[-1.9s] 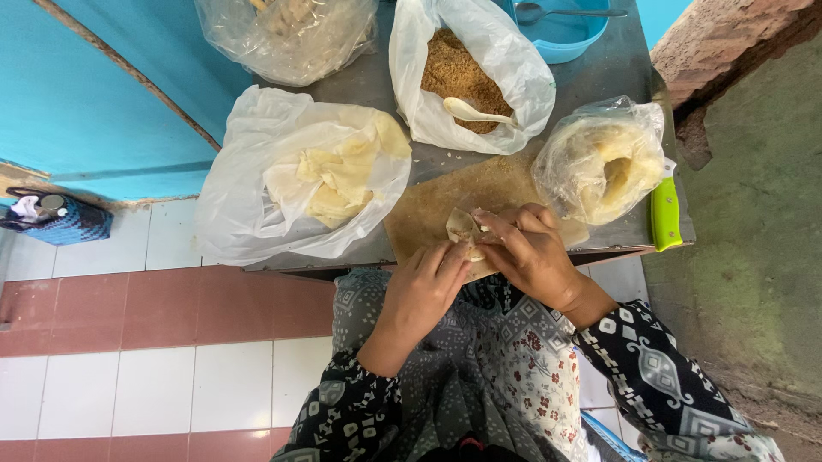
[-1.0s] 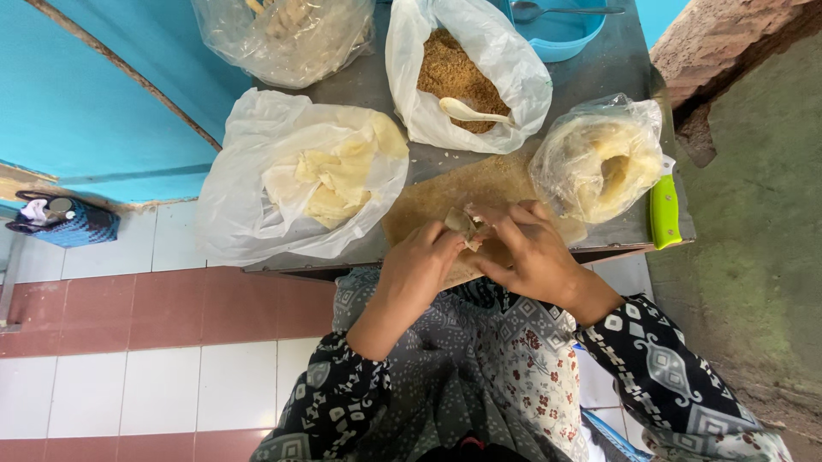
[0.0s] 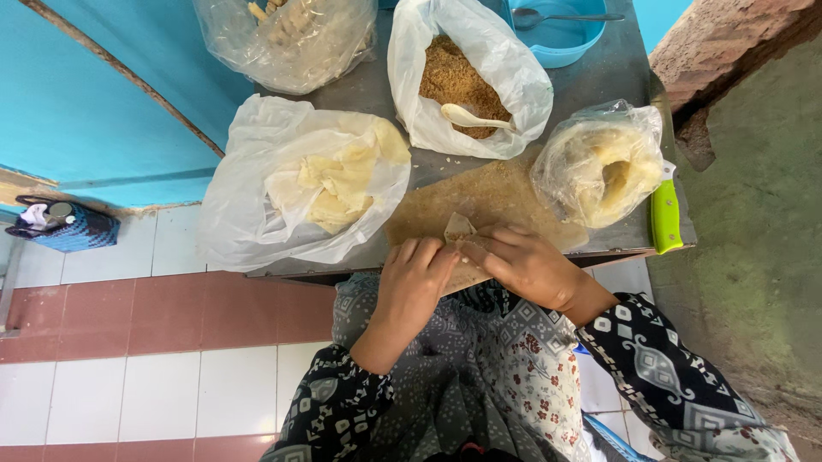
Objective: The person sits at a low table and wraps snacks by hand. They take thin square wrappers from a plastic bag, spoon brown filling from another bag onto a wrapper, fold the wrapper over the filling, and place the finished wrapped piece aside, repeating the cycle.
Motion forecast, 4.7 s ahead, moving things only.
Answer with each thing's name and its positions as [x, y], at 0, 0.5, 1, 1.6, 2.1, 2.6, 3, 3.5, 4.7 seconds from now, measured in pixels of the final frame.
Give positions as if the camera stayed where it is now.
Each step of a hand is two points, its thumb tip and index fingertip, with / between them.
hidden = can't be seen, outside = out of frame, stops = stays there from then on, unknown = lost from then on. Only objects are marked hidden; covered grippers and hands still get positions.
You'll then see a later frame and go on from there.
left hand: [456, 261]/[453, 249] [459, 261]/[455, 246] [464, 265]/[459, 253] [456, 259]/[455, 245] [455, 261]/[453, 248] [449, 246]/[443, 241] [450, 259]/[453, 243] [451, 233]/[443, 229] [441, 238]/[431, 192]
right hand: [478, 266]/[462, 242] [475, 251]/[472, 228] [471, 237]/[453, 200] [469, 248]/[459, 203] [470, 252]/[466, 218] [461, 236]/[455, 199] [470, 259]/[459, 230] [469, 238]/[462, 207] [464, 234]/[454, 183]

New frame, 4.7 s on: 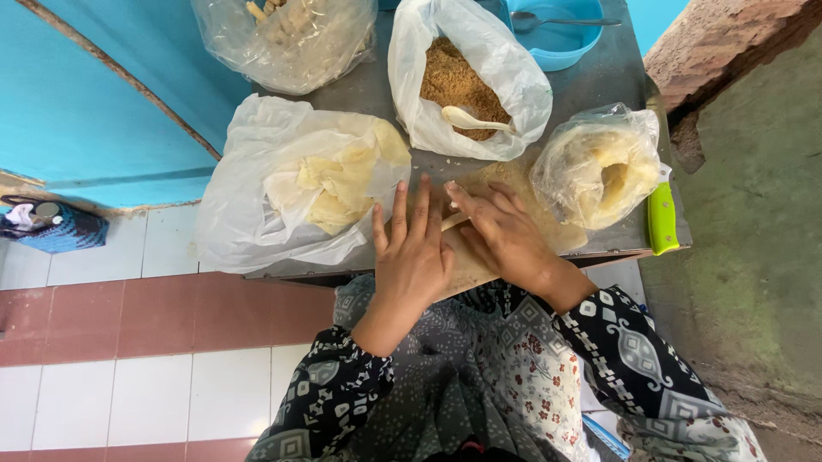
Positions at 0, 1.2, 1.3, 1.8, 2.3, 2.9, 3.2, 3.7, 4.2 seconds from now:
thin pale pastry wrapper: hidden hidden hidden [395, 177] [424, 194] [482, 234] [488, 236] [483, 240] hidden
left hand: [439, 239]/[428, 193] [320, 198]/[315, 187] [332, 197]/[328, 193] [367, 181]/[388, 183] [405, 194]/[389, 156] [386, 195]/[382, 181] [478, 234]/[459, 226] [420, 213]/[413, 201] [297, 192]/[295, 186]
right hand: [461, 234]/[452, 184] [350, 38]/[338, 16] [364, 126]/[347, 80] [411, 179]/[415, 111] [445, 187]/[452, 120] [515, 262]/[489, 229] [535, 236]/[529, 194] [484, 187]/[483, 169] [388, 167]/[370, 138]

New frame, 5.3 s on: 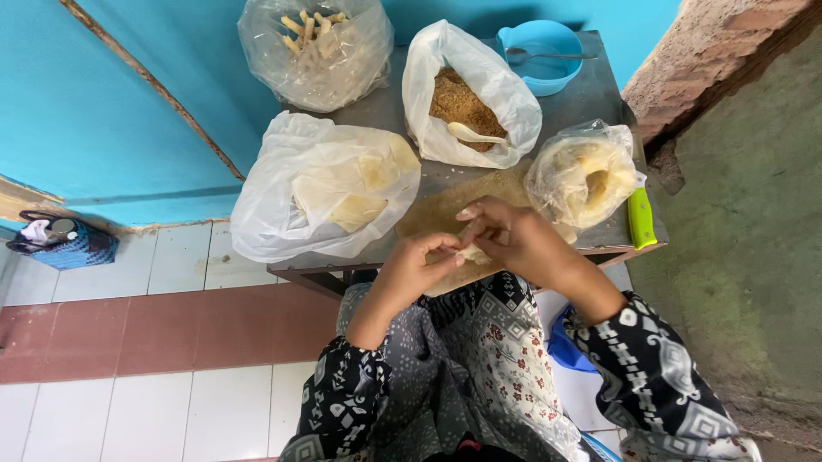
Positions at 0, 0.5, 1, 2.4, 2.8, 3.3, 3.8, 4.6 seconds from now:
thin pale pastry wrapper: [473, 253] [467, 248] [468, 251] [481, 251] [485, 251] [482, 248] [492, 252] [482, 252]
white plastic spoon: [470, 135] [470, 135] [470, 135] [470, 135] [470, 135] [470, 135] [493, 126] [493, 130]
left hand: [460, 256]/[461, 241] [445, 274]/[449, 257] [476, 291]/[459, 249] [491, 307]/[476, 258] [487, 306]/[479, 259] [464, 290]/[475, 253] [487, 299]/[482, 261] [479, 304]/[471, 265]
right hand: [476, 244]/[464, 218] [489, 290]/[471, 263] [597, 216]/[592, 179] [532, 250]/[491, 215] [523, 265]/[487, 224] [512, 141]/[507, 124] [539, 131]/[530, 129] [537, 139]/[525, 137]

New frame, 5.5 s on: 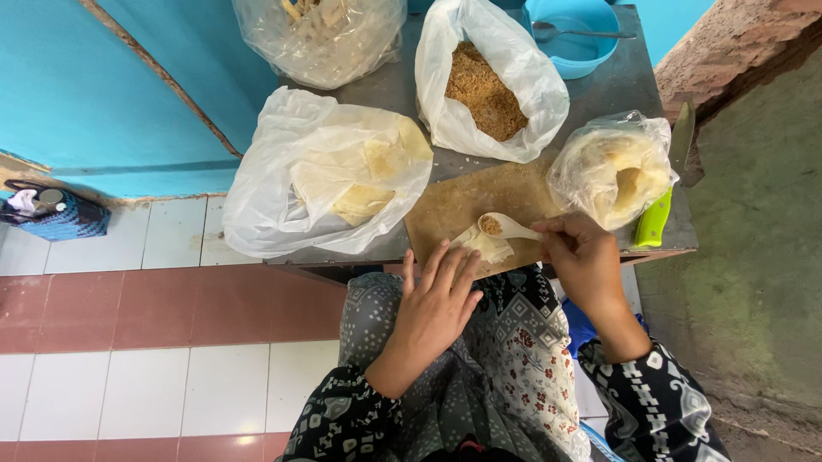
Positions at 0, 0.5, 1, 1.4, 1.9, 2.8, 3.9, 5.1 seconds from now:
white plastic spoon: [506, 227] [503, 237] [503, 241] [505, 241] [506, 240] [528, 201] [484, 68] [484, 68]
left hand: [480, 294]/[473, 255] [445, 254]/[435, 239] [454, 244]/[447, 245] [458, 245]/[451, 238] [463, 244]/[459, 224] [477, 248]/[473, 224] [485, 255]/[479, 250] [477, 252]/[474, 245]
right hand: [549, 234]/[540, 226] [545, 247]/[534, 236] [541, 258]/[532, 245] [543, 258]/[532, 245] [543, 258]/[533, 244] [570, 216]/[562, 207] [516, 244]/[520, 234] [492, 249]/[501, 247]

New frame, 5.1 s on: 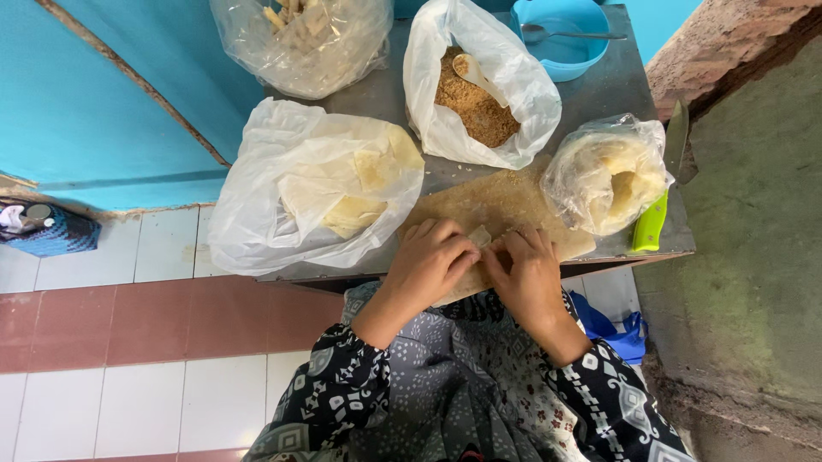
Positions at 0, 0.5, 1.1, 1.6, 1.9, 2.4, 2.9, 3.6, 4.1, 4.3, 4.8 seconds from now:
thin pale pastry wrapper: [479, 240] [477, 243] [475, 242] [473, 240] [480, 233] [468, 199] hidden hidden hidden hidden hidden
thin pale pastry wrapper: hidden hidden hidden hidden hidden hidden hidden [435, 188] [450, 202] [471, 206] [472, 208]
left hand: [473, 258]/[470, 251] [468, 259]/[464, 250] [464, 255]/[463, 245] [456, 257]/[465, 226] [463, 241]/[462, 187] [292, 191]/[271, 163] [306, 208]/[282, 185] [395, 190]/[383, 163] [432, 192]/[447, 178] [460, 201]/[463, 191] [465, 210]/[476, 207]
right hand: [489, 254]/[497, 252] [483, 260]/[488, 249] [479, 258]/[484, 243] [482, 252]/[483, 227] [488, 248]/[496, 206] [478, 201]/[470, 157] unknown

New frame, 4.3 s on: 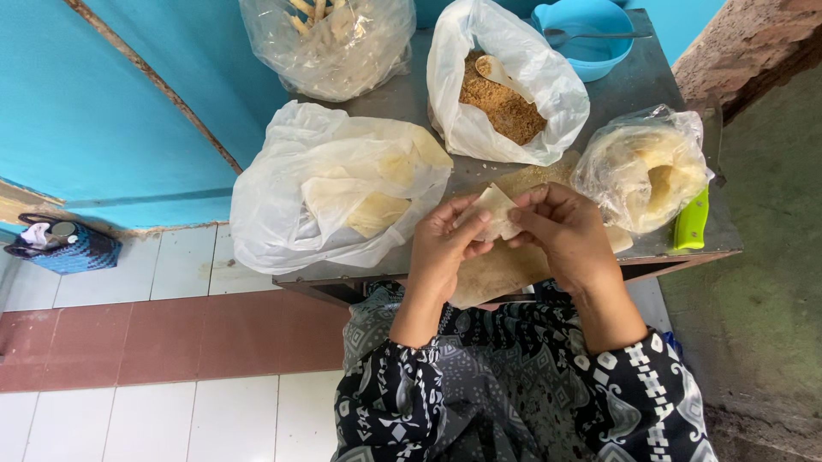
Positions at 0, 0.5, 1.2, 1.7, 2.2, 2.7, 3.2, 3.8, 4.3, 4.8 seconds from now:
thin pale pastry wrapper: [492, 214] [494, 215] [491, 235] [491, 236] [497, 238] [505, 253] [514, 262] [508, 256] [498, 254] [497, 252]
white plastic spoon: [497, 73] [497, 73] [497, 73] [497, 73] [497, 73] [497, 73] [507, 85] [526, 123] [538, 139] [549, 184]
left hand: [481, 209]/[484, 200] [485, 219]/[496, 217] [480, 232]/[474, 206] [468, 242]/[456, 209] [480, 247]/[469, 224] [484, 265]/[474, 264] [497, 282]/[489, 274] [485, 269]/[479, 259] [477, 263]/[470, 254] [474, 260]/[467, 251]
right hand: [519, 213]/[517, 206] [502, 262]/[501, 238] [637, 209]/[633, 187] [677, 184]/[659, 165] [531, 246]/[502, 207] [550, 165]/[538, 132] [531, 111]/[551, 80] [577, 122]/[592, 105] [575, 132]/[589, 116] [601, 184]/[621, 170]

